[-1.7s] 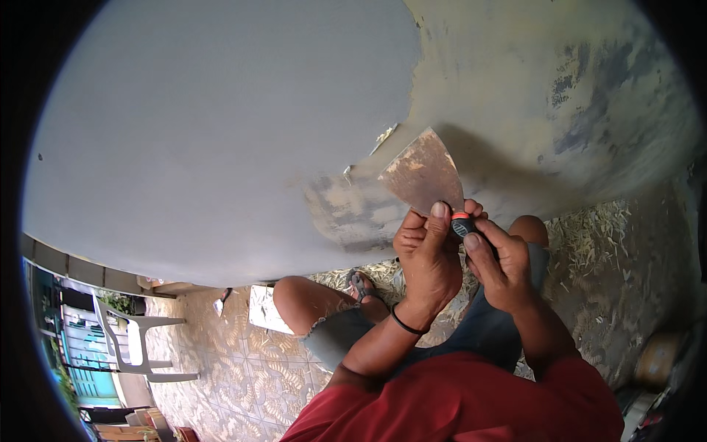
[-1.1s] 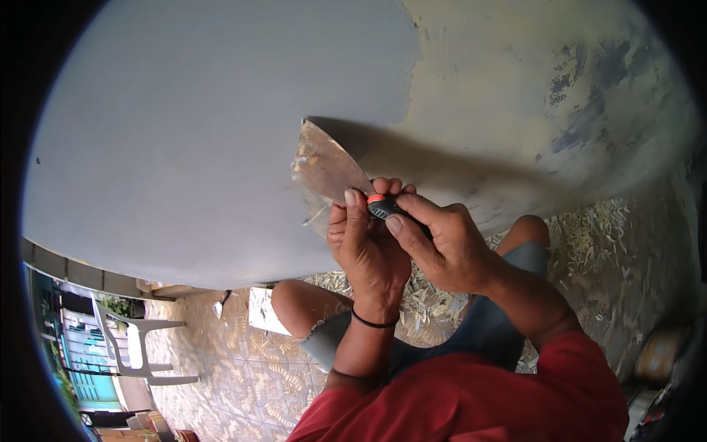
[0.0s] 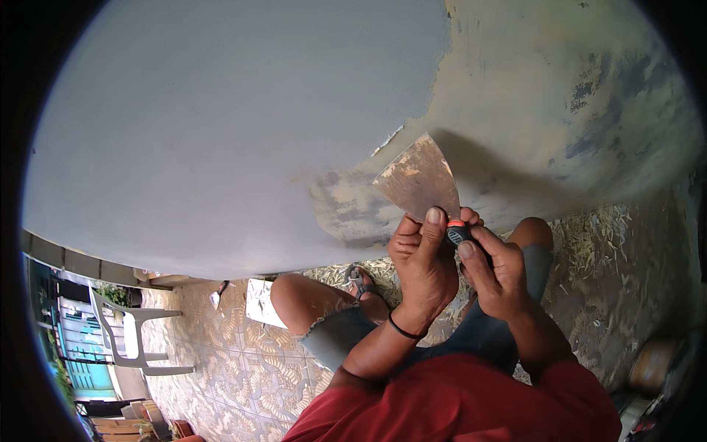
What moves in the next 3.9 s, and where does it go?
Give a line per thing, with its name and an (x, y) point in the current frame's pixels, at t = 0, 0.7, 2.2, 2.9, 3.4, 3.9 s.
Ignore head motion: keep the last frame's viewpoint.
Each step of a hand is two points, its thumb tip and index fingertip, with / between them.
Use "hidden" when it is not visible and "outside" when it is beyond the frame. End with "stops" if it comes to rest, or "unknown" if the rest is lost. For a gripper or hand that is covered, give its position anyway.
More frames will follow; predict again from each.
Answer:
rusty paint scraper with black and orange handle: (428, 190) (424, 189) (417, 211) (392, 197) (378, 193) (388, 202)
left hand: (420, 208)/(435, 204) (422, 207)/(431, 201) (415, 226)/(423, 222) (387, 214)/(401, 215) (376, 209)/(390, 211) (385, 218)/(398, 220)
right hand: (455, 242)/(446, 229) (449, 238)/(440, 231) (438, 261)/(432, 251) (415, 254)/(406, 235) (401, 253)/(392, 240) (408, 255)/(401, 234)

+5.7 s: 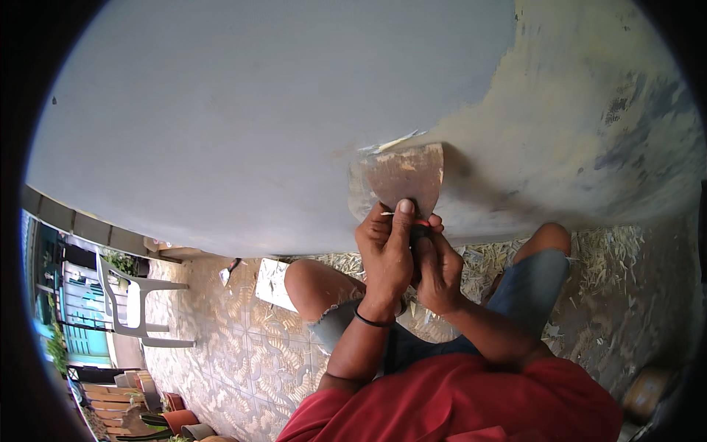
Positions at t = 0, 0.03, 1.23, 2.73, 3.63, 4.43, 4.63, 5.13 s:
rusty paint scraper with black and orange handle: (408, 187) (410, 192) (404, 179) (475, 240) (474, 249) (476, 217) (462, 185) (447, 157)
left hand: (407, 200)/(417, 206) (407, 202)/(416, 208) (403, 187)/(415, 197) (430, 278)/(421, 266) (448, 343)/(453, 334) (462, 305)/(440, 257) (445, 259)/(451, 217) (466, 218)/(493, 189)
right hand: (422, 241)/(406, 232) (422, 242)/(407, 231) (415, 234)/(400, 223) (485, 276)/(481, 278) (487, 290)/(481, 297) (489, 263)/(471, 256) (483, 235)/(465, 224) (473, 223)/(456, 214)

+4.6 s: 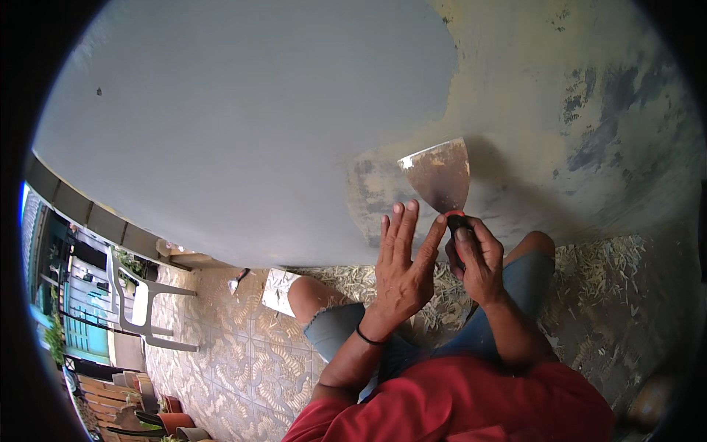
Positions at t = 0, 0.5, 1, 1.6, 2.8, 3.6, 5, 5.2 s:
rusty paint scraper with black and orange handle: (444, 188) (431, 165) (426, 164) (411, 138) (413, 171) (385, 148) (371, 169) (386, 183)
left hand: (431, 253)/(433, 214) (450, 218)/(471, 190) (448, 210)/(460, 195) (442, 199)/(452, 184) (435, 219)/(443, 209) (419, 196)/(425, 185) (411, 216)/(415, 207) (421, 224)/(425, 214)
right hand: (463, 230)/(448, 222) (454, 220)/(441, 214) (449, 217)/(438, 206) (442, 209)/(429, 196) (430, 227)/(418, 217) (413, 211)/(408, 213) (403, 232)/(400, 222) (410, 236)/(406, 222)

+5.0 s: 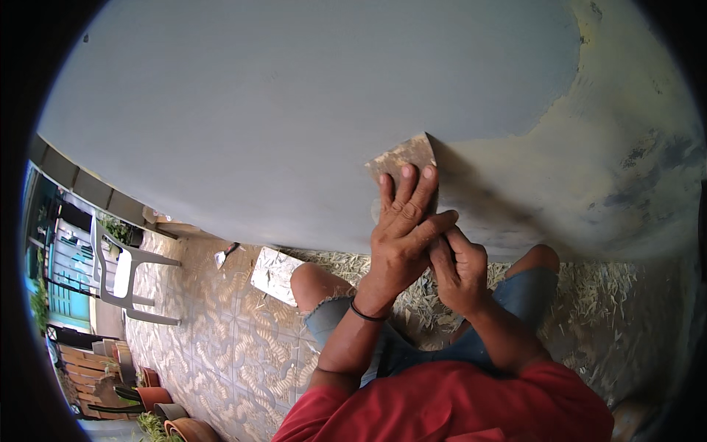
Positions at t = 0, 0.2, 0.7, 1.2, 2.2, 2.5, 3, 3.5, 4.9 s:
rusty paint scraper with black and orange handle: (408, 166) (422, 184) (421, 177) (400, 165) (407, 205) (408, 206) (404, 220) (406, 241) (404, 241)
left hand: (445, 226)/(453, 218) (453, 236)/(461, 227) (448, 232)/(455, 221) (438, 224)/(444, 212) (440, 244)/(443, 233) (438, 248)/(442, 237) (418, 261)/(418, 237) (416, 270)/(405, 254) (417, 263)/(404, 246)
right hand: (435, 244)/(431, 231) (442, 248)/(438, 232) (442, 245)/(436, 234) (430, 237)/(423, 227) (431, 256)/(428, 241) (429, 258)/(426, 244) (425, 261)/(420, 256) (420, 267)/(420, 266) (411, 266)/(413, 264)

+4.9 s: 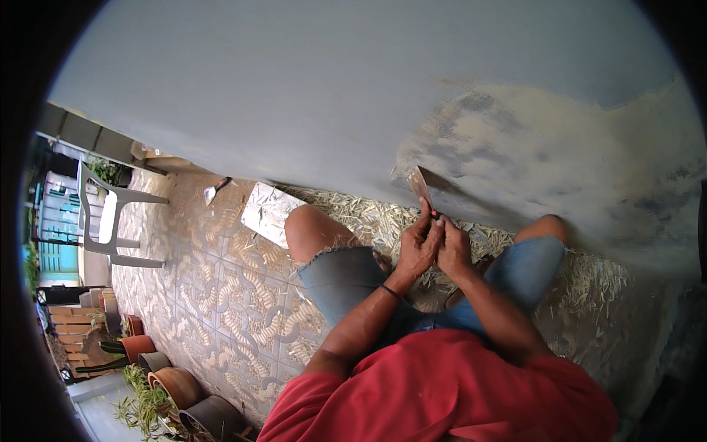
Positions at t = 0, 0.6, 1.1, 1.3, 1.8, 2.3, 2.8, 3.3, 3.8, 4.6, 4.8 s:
rusty paint scraper with black and orange handle: (422, 190) (424, 197) (418, 193) (385, 184) (412, 183) (420, 190) (411, 181) (415, 182) (404, 198) (408, 190) (397, 186)
left hand: (434, 217)/(420, 195) (433, 215)/(422, 201) (428, 208)/(422, 196) (403, 199)/(400, 189) (423, 201)/(410, 182) (430, 210)/(417, 186) (426, 202)/(413, 182) (429, 208)/(414, 185) (419, 219)/(406, 200) (423, 215)/(419, 202) (411, 205)/(408, 194)
right hand: (427, 219)/(429, 216) (435, 224)/(434, 216) (431, 214)/(427, 206) (407, 207)/(405, 196) (427, 215)/(424, 199) (432, 215)/(429, 204) (428, 207)/(425, 197) (430, 210)/(427, 198) (420, 223)/(418, 211) (426, 218)/(425, 203) (413, 208)/(414, 196)

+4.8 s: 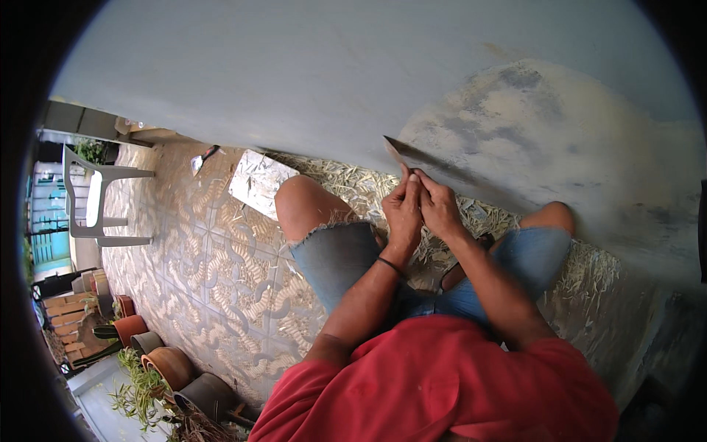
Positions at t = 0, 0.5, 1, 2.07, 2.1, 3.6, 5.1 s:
rusty paint scraper with black and orange handle: (399, 158) (434, 186) (420, 174) (422, 127) (419, 123) (451, 141) (448, 135)
left hand: (414, 179)/(410, 168) (439, 205)/(437, 194) (426, 188)/(422, 181) (425, 167)/(439, 160) (423, 159)/(443, 153) (441, 160)/(462, 171) (432, 148)/(455, 159)
right hand: (416, 183)/(416, 170) (443, 216)/(441, 201) (428, 195)/(426, 185) (454, 174)/(440, 168) (448, 173)/(436, 167) (469, 188)/(457, 178) (465, 180)/(452, 172)

